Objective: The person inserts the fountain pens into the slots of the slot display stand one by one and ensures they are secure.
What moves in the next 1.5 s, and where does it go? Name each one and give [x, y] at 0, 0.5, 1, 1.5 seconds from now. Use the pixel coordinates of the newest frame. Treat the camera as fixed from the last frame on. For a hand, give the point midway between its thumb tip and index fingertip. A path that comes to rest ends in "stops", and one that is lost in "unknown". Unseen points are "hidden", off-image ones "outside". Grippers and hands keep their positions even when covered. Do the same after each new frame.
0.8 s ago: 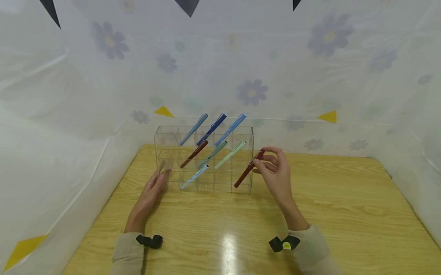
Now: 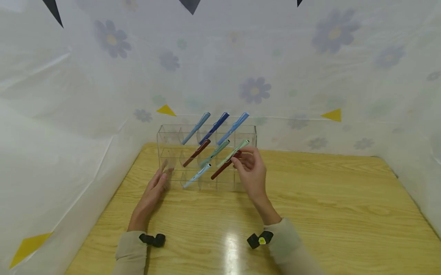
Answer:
dark red fountain pen: [226, 165] [216, 172] [214, 175] [215, 176]
right hand: [237, 154] [228, 162] [225, 166] [226, 167]

